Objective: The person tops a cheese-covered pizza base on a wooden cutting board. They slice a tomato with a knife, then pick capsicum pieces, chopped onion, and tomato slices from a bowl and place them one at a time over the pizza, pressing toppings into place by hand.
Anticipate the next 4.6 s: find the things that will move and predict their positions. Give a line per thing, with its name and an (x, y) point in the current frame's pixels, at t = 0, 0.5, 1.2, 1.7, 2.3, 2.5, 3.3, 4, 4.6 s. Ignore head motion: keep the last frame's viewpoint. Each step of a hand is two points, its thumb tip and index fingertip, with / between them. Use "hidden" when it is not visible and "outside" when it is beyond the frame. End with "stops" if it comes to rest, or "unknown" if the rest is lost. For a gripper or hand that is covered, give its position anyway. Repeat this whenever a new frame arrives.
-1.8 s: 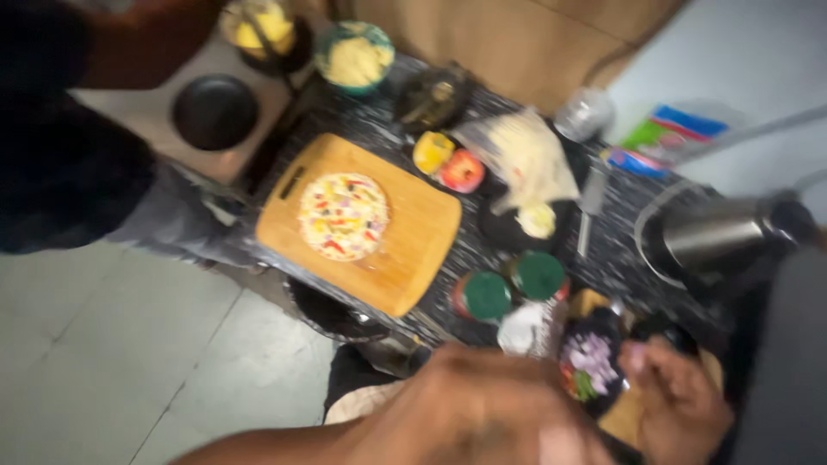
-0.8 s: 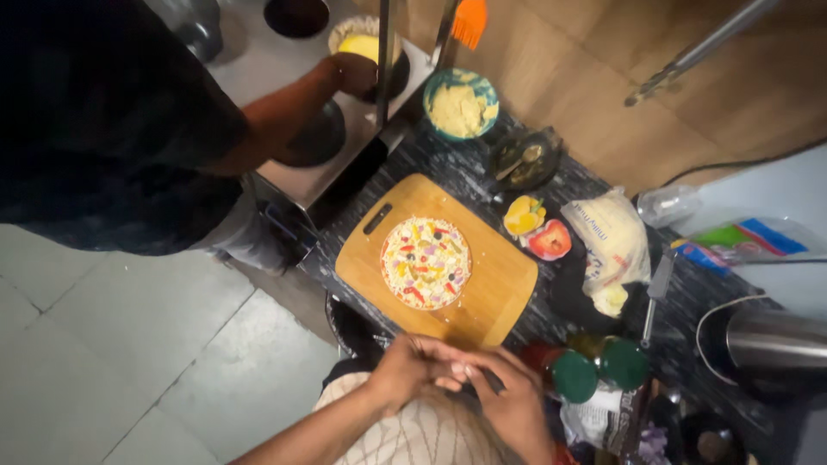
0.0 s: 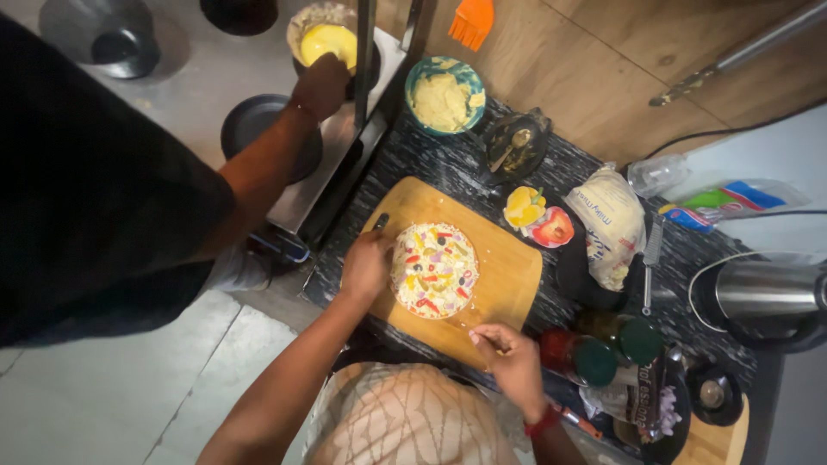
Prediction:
chopped onion pieces: (474, 337) (497, 329) hidden hidden hidden hidden hidden hidden hidden
bunch of green capsicum pieces: hidden hidden hidden hidden (608, 413) (608, 413) (636, 405) (541, 400) (480, 334)
left hand: (391, 251)/(397, 244) (390, 261)/(392, 249) (297, 309)/(281, 311) (324, 361)/(298, 357) (414, 407)/(401, 391) (408, 412)/(395, 395) (474, 416)/(468, 411) (529, 382)/(547, 381) (469, 338)/(477, 329)
right hand: (476, 338)/(475, 332) (496, 326)/(500, 319) (468, 245)/(486, 233) (640, 413)/(643, 405) (612, 429)/(609, 401) (612, 438)/(605, 410) (628, 410)/(626, 393) (554, 404)/(543, 380) (498, 345)/(491, 332)

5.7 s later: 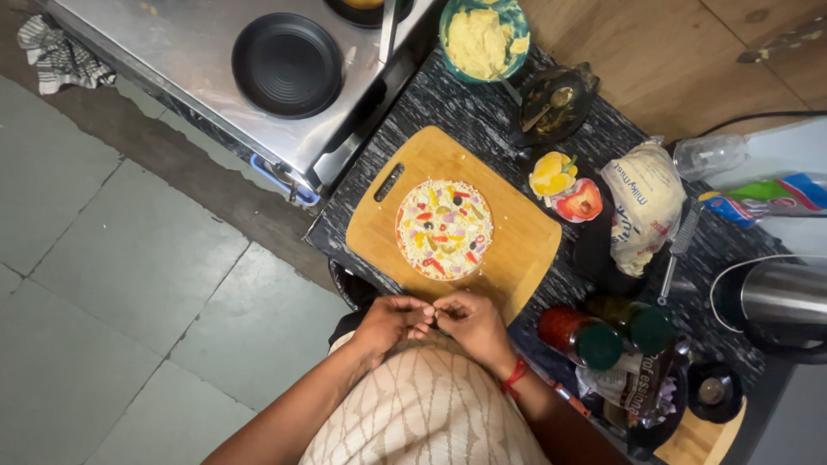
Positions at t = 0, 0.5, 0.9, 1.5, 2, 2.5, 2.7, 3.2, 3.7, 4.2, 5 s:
bunch of green capsicum pieces: hidden hidden (405, 288) (405, 291) (405, 295) (409, 300) (406, 301) (397, 304) (389, 306) (415, 287) (396, 289)
left hand: (427, 310)/(431, 312) (400, 296)/(404, 296) (398, 287)/(405, 288) (412, 280)/(421, 283) (391, 271)/(422, 270) (407, 271)/(433, 273) (420, 286)/(434, 289) (418, 309)/(419, 319) (399, 291)/(406, 295) (411, 288)/(416, 289) (382, 269)/(412, 259)
right hand: (438, 315)/(437, 305) (427, 255)/(428, 254) (438, 260)/(430, 253) (443, 281)/(440, 274) (483, 222)/(480, 221) (434, 286)/(425, 277) (438, 289)/(436, 283) (430, 313)/(430, 302) (445, 227)/(440, 227) (440, 243)/(436, 239) (470, 221)/(483, 203)

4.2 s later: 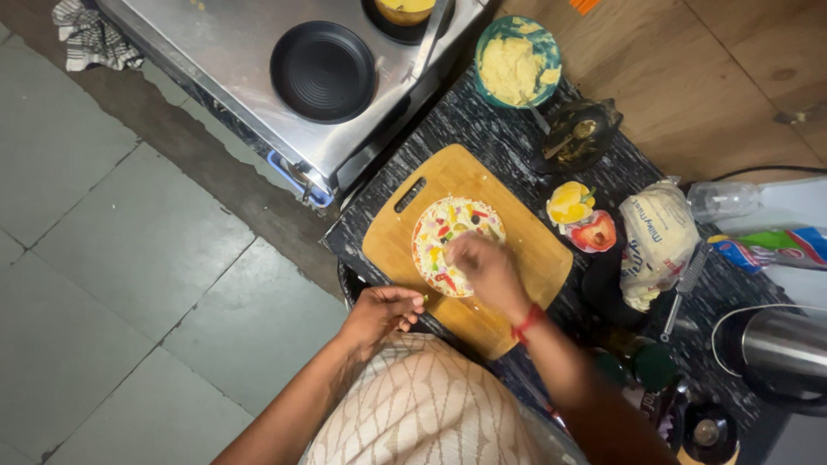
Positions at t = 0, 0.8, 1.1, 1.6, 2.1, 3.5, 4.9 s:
bunch of green capsicum pieces: (423, 300) (404, 301) (411, 297) hidden hidden hidden hidden
left hand: (417, 301)/(422, 302) (393, 279)/(422, 272) (390, 264)/(428, 263) (405, 284)/(428, 283) (398, 288)/(403, 287) (406, 273)/(408, 261) (352, 358)/(340, 344)
right hand: (452, 259)/(448, 255) (482, 240)/(496, 223) (474, 246)/(480, 231) (430, 307)/(418, 297) (459, 211)/(477, 191) (458, 323)/(459, 311) (589, 438)/(599, 425)

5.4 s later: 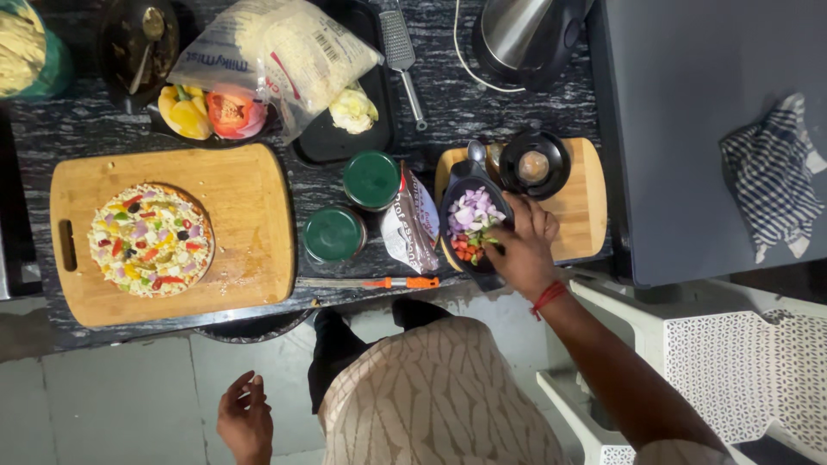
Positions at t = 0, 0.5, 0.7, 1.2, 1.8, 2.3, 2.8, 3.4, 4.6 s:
small pinch of green capsicum: (486, 238) (494, 233) (505, 236) (435, 185) (240, 175) (283, 228) (253, 232) hidden hidden
left hand: (258, 371)/(252, 369) (255, 366)/(249, 364) (256, 360)/(251, 355) (232, 356)/(228, 351) outside (55, 392)/(74, 376) (64, 390)/(83, 376) (83, 390)/(101, 375) (292, 342)/(304, 337)
right hand: (487, 247)/(488, 237) (492, 242)/(497, 230) (502, 243)/(501, 231) (442, 197)/(443, 188) (235, 176)/(239, 176) (278, 229)/(284, 224) (256, 232)/(260, 230) (231, 274)/(237, 262) (466, 258)/(462, 233)

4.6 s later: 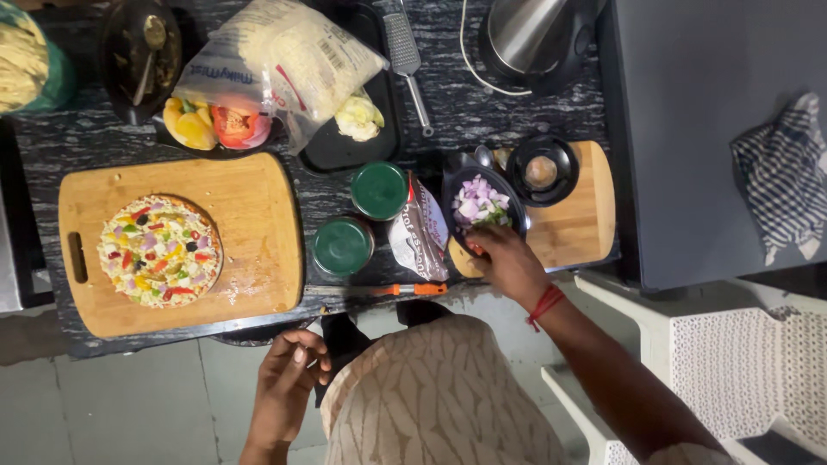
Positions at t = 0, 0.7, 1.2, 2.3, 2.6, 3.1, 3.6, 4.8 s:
orange-handled knife: (381, 289) (381, 289) (381, 289) (410, 284) (408, 296) (401, 319) (369, 319) (313, 281)
red tomato pieces: (476, 245) (501, 238) (314, 288) (299, 270) (296, 272) hidden hidden (276, 278)
left hand: (302, 348)/(314, 343) (315, 318)/(344, 315) (301, 315)/(313, 310) (295, 288)/(295, 277) (295, 288)/(289, 283) (274, 270)/(260, 269) (236, 275)/(235, 282) (274, 275)/(268, 273)
right hand: (473, 261)/(469, 237) (496, 243)/(493, 234) (311, 292)/(308, 286) (451, 289)/(450, 283) (446, 300)/(444, 297) (443, 332)/(441, 331) (416, 330)/(413, 325) (364, 291)/(365, 279)

